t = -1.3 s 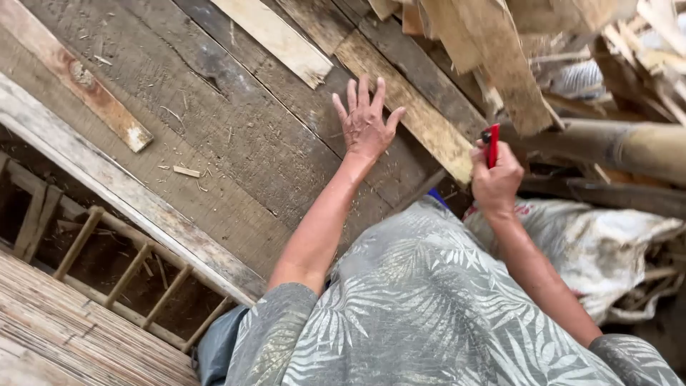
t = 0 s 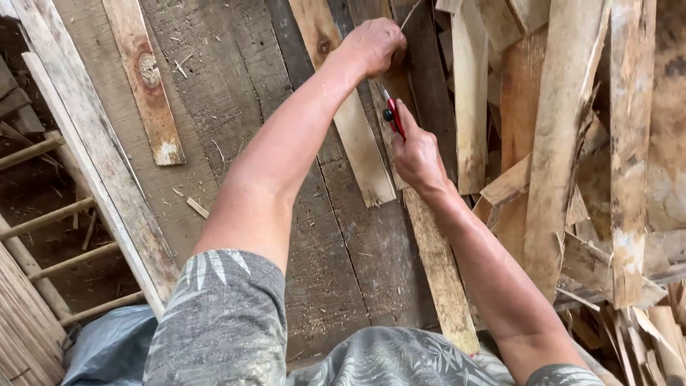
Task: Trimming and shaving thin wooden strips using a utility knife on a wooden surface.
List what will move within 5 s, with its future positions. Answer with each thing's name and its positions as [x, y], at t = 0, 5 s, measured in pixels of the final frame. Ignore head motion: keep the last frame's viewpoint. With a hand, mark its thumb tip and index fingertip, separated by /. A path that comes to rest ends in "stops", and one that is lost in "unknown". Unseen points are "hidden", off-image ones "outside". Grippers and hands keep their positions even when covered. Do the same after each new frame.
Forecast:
red utility knife: [393, 114] [416, 196]
right hand: [398, 135]/[400, 99] [423, 222]/[422, 193]

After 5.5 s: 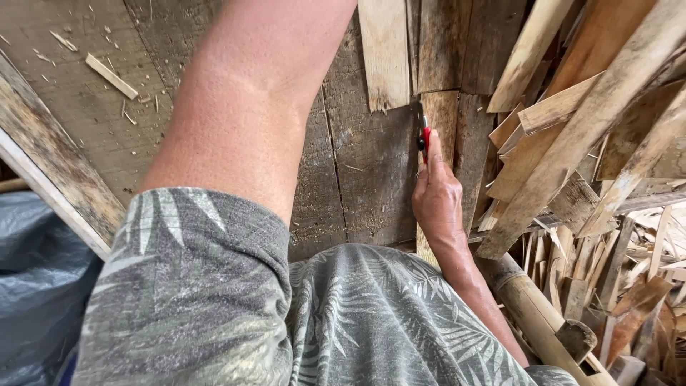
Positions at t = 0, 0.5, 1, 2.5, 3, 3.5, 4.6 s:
red utility knife: [424, 135] [432, 137] [416, 136] [447, 275] [453, 272] [450, 268] [367, 266]
short speckled wooden strip with yellowish end: [437, 177] [437, 177] [437, 177] [422, 185] [425, 186] [425, 184] [433, 196]
long pale wooden strip with a dark knot: [384, 48] outside outside outside stops
thin wooden sliver: hidden [400, 39] [376, 64] [371, 45] stops
right hand: [424, 165]/[435, 129] [428, 157]/[445, 128] [401, 152]/[417, 145] [429, 271]/[431, 276] [432, 268]/[437, 271] [429, 266]/[433, 268] [347, 264]/[350, 266]

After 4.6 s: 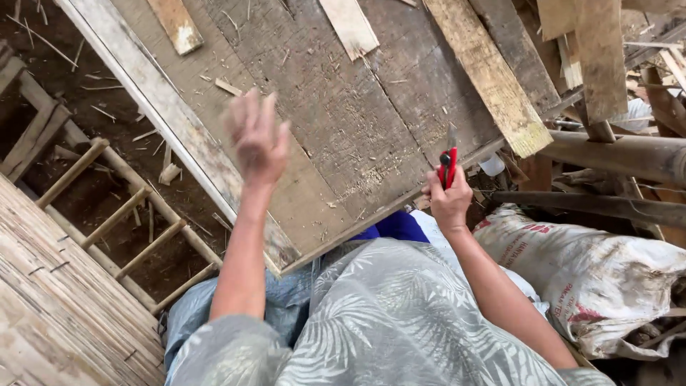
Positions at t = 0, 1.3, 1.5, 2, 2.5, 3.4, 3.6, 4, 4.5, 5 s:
red utility knife: [449, 164] [432, 172] [421, 175] [382, 204] [278, 224] [390, 10] outside outside outside outside
left hand: [287, 119]/[273, 89] [276, 206]/[253, 172] [272, 212]/[253, 175] [231, 232]/[247, 208] [208, 161]/[229, 152] outside outside outside stops
right hand: [429, 171]/[433, 172] [422, 173]/[425, 176] [412, 177]/[417, 181] [367, 209]/[372, 211] [264, 225]/[270, 220] [377, 20]/[409, 12] [398, 4]/outside outside outside [387, 1]/outside

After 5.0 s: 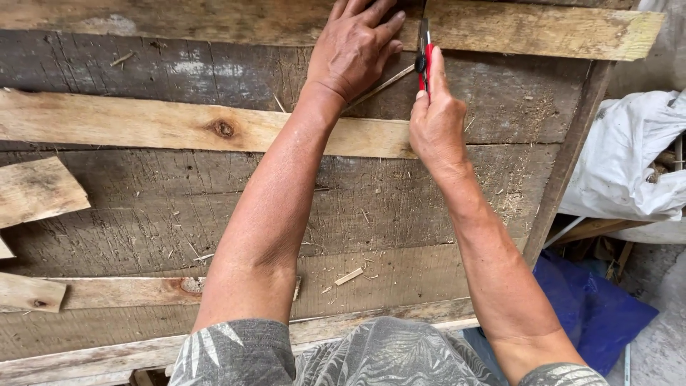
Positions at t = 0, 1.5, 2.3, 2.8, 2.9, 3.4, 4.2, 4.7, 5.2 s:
red utility knife: [424, 64] [433, 55] [435, 52] [434, 52] [433, 52] [430, 43] [420, 62] [419, 98] [424, 65]
right hand: [424, 92]/[441, 49] [438, 83]/[448, 37] [438, 81]/[450, 31] [437, 83]/[448, 33] [436, 82]/[448, 34] [431, 74]/[445, 23] [419, 91]/[437, 48] [419, 126]/[433, 86] [426, 94]/[441, 52]

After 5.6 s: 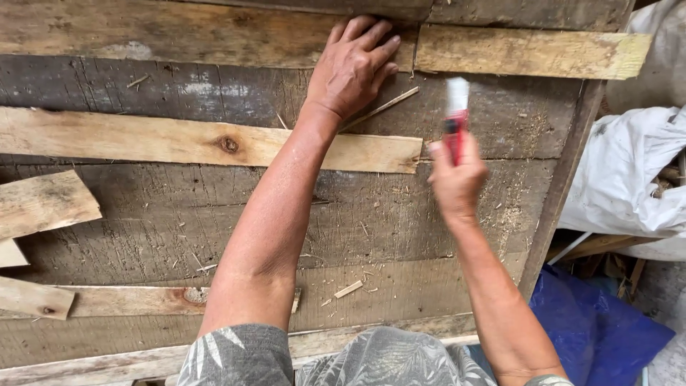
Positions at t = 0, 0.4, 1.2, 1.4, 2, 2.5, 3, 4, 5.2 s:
red utility knife: [456, 127] [567, 59] [566, 46] [565, 52] [577, 76] [569, 118] [438, 166] [426, 160] [431, 166]
short speckled wooden strip with yellowish end: [532, 53] [533, 51] [533, 49] [532, 53] [540, 77] [544, 97] [541, 96] stops
left hand: [394, 66]/[398, 37] [391, 66]/[396, 39] [387, 71]/[415, 42] [398, 73]/[415, 45] [399, 62]/[403, 43] [456, 97]/[444, 99] [463, 130]/[489, 93] [458, 117]/[494, 92] [465, 121]/[494, 90]
right hand: [443, 137]/[454, 123] [529, 67]/[541, 68] [523, 63]/[538, 63] [523, 64]/[537, 66] [530, 90]/[550, 92] [544, 130]/[544, 135] [444, 180]/[447, 150] [427, 190]/[440, 155] [433, 191]/[444, 159]

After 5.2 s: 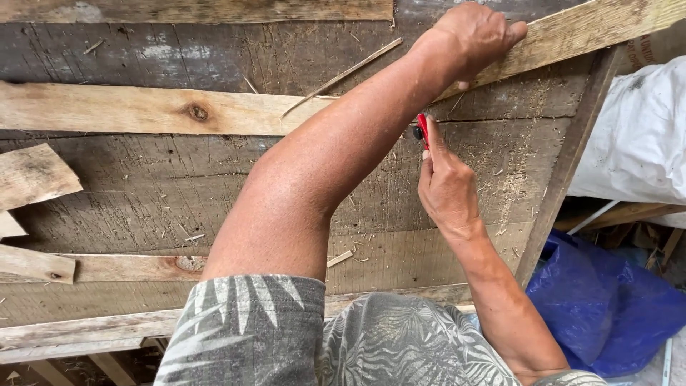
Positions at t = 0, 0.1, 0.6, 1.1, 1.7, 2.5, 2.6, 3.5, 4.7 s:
red utility knife: [422, 130] [422, 131] [422, 140] [458, 186] [547, 58] outside outside outside outside
short speckled wooden strip with yellowish end: [552, 40] [551, 39] [553, 40] [555, 43] [556, 39] outside outside outside outside
long pale wooden strip with a dark knot: [175, 110] [175, 110] [175, 110] [175, 110] [177, 127] [169, 124] stops
thin wooden sliver: [342, 75] [342, 75] [342, 75] [330, 85] [342, 100] [357, 118] stops
left hand: [467, 77]/[501, 37] [457, 85]/[502, 38] [462, 72]/[502, 36] [426, 43]/[453, 26] [401, 148]/[396, 135] [388, 17]/outside [390, 19]/outside [400, 24]/outside [386, 8]/outside
right hand: [426, 157]/[436, 121] [425, 160]/[435, 123] [424, 170]/[435, 133] [448, 193]/[454, 181] [506, 69]/[525, 66] [509, 5]/[523, 10] [504, 4]/[521, 5] [503, 1]/[524, 2] [500, 0]/[516, 2]

